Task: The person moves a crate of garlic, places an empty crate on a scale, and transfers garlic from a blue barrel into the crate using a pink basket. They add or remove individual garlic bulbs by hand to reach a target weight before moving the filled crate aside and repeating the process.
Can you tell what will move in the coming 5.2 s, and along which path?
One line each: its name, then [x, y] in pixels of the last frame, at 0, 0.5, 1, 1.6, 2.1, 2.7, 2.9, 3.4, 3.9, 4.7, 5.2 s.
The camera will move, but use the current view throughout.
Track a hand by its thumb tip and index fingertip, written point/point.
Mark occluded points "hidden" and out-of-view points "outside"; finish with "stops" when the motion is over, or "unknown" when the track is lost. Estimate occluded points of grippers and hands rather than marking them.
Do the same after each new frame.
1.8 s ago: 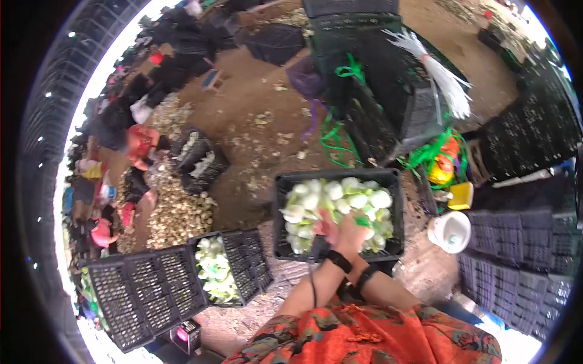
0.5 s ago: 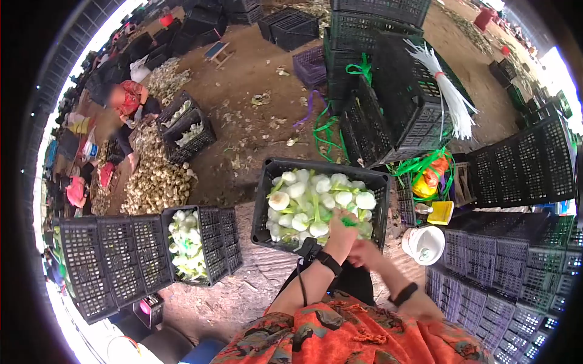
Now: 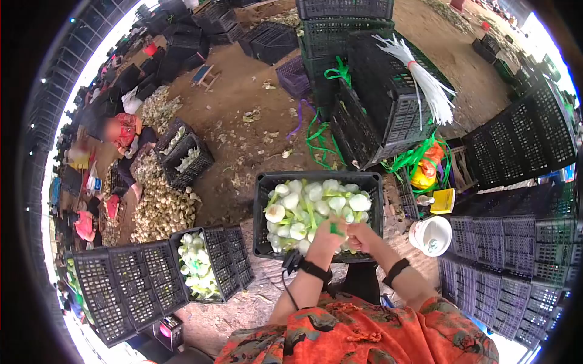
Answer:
black crate of garlic with green netting: [318, 216] [318, 216] [318, 216] [318, 216] [318, 216] [318, 216] [318, 216] [318, 216] [321, 213] [241, 240] [169, 272]
white zip tie: hidden [330, 213] [356, 187] [355, 192] [311, 216] hidden hidden hidden hidden hidden hidden
left hand: [332, 214]/[337, 216] [330, 214]/[336, 223] [330, 215]/[339, 222] [328, 217]/[340, 222] [328, 215]/[338, 220] [333, 218]/[333, 217] [322, 213]/[319, 207] [325, 216]/[325, 219] [265, 207]/[246, 200] [215, 267]/[215, 264] [177, 316]/[176, 315]
right hand: [342, 231]/[345, 235] [333, 206]/[338, 206] [348, 226]/[350, 233] [345, 217]/[344, 215] [332, 219]/[335, 224] [335, 214]/[334, 207] [333, 212]/[334, 209] [348, 225]/[349, 224] [375, 214]/[381, 212] [271, 201]/[273, 195] [157, 232]/[158, 230]

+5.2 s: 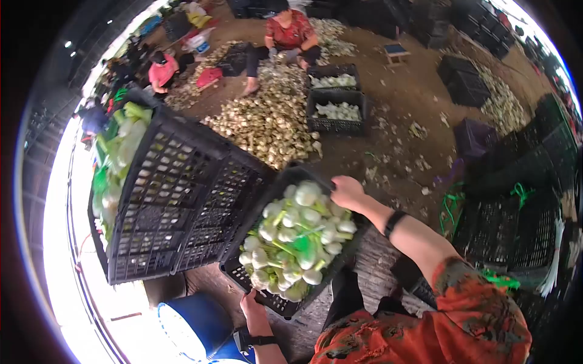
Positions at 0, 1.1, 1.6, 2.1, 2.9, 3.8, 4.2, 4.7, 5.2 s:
black crate of garlic with green netting: [296, 239] hidden hidden [318, 217] stops

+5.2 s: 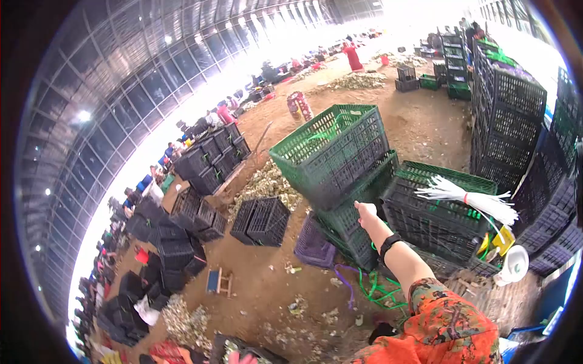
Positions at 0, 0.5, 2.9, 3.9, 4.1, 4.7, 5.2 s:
black crate with green net liner: [331, 152] [328, 152] [550, 289] [533, 295] [541, 295] [541, 285] [525, 300]
black crate with green net liner: [360, 202] [367, 194] outside hidden hidden hidden [508, 363]
left hand: [234, 355]/[240, 353] [283, 151]/[283, 174] [464, 347]/[472, 340] [515, 324]/[513, 323] [528, 318]/[524, 319] [530, 300]/[527, 292] [510, 308]/[507, 296]
right hand: [354, 199]/[356, 206] [350, 188]/[367, 189] outside unknown

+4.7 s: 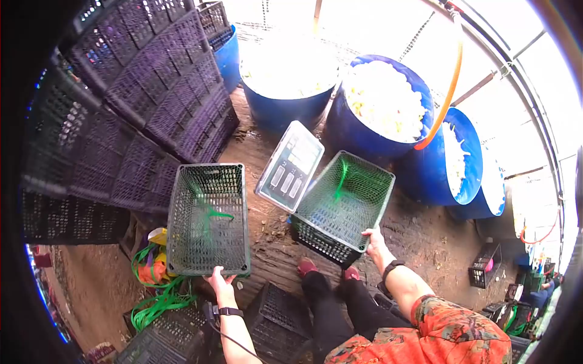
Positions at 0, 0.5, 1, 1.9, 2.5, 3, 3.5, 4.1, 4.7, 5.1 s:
black crate with green net liner: [210, 219] [235, 219] [248, 247] stops
black crate with green net liner: [344, 206] [331, 206] stops
pink plastic basket: hidden hidden hidden [406, 102] [425, 109] [448, 119] [494, 144] [463, 153] [443, 162] [443, 169]
left hand: [220, 267]/[211, 264] [235, 265]/[220, 268] [271, 296]/[254, 297] [384, 341]/[372, 344] unknown
right hand: [364, 233]/[368, 220] [357, 246]/[367, 237] [404, 272]/[405, 265] [413, 125]/[405, 129] unknown

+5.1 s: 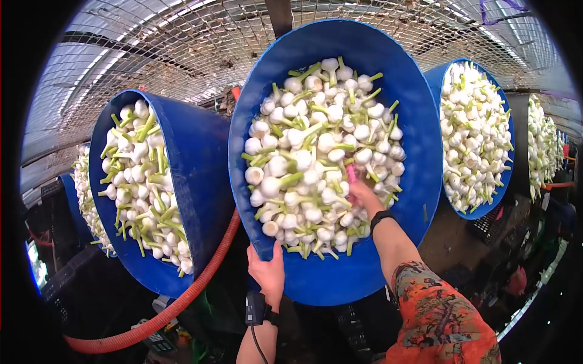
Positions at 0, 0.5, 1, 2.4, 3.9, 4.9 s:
pink plastic basket: [339, 182] [330, 191] [347, 209] outside outside [325, 163]
left hand: [276, 243]/[264, 241] [273, 247]/[254, 238] [265, 247]/[250, 241] outside/[222, 356] outside [275, 252]/[262, 246]
right hand: [340, 189]/[339, 184] [354, 208]/[355, 182] [390, 222]/[385, 196] [243, 355]/[244, 346] outside/[347, 352] [349, 180]/[344, 151]

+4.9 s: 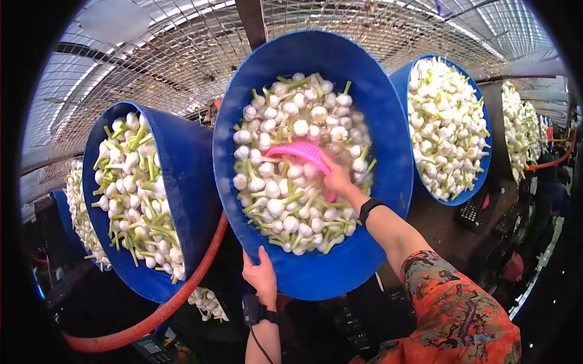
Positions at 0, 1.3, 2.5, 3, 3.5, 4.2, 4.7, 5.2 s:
pink plastic basket: [302, 162] [301, 193] [291, 332] [225, 360] [220, 351] [256, 323] [317, 229] [321, 230]
left hand: [261, 248]/[249, 244] [252, 252]/[248, 249] [223, 350]/[221, 325] [221, 359]/[221, 353] [230, 344]/[232, 345] [202, 312]/[192, 317] [212, 292]/[201, 287] [218, 316]/[203, 316]
right hand: [327, 177]/[320, 151] [342, 199]/[333, 178] [378, 322]/[368, 300] outside/[227, 357] [190, 352]/[200, 354] [267, 352]/[261, 325] [345, 269]/[341, 255] [339, 255]/[336, 248]

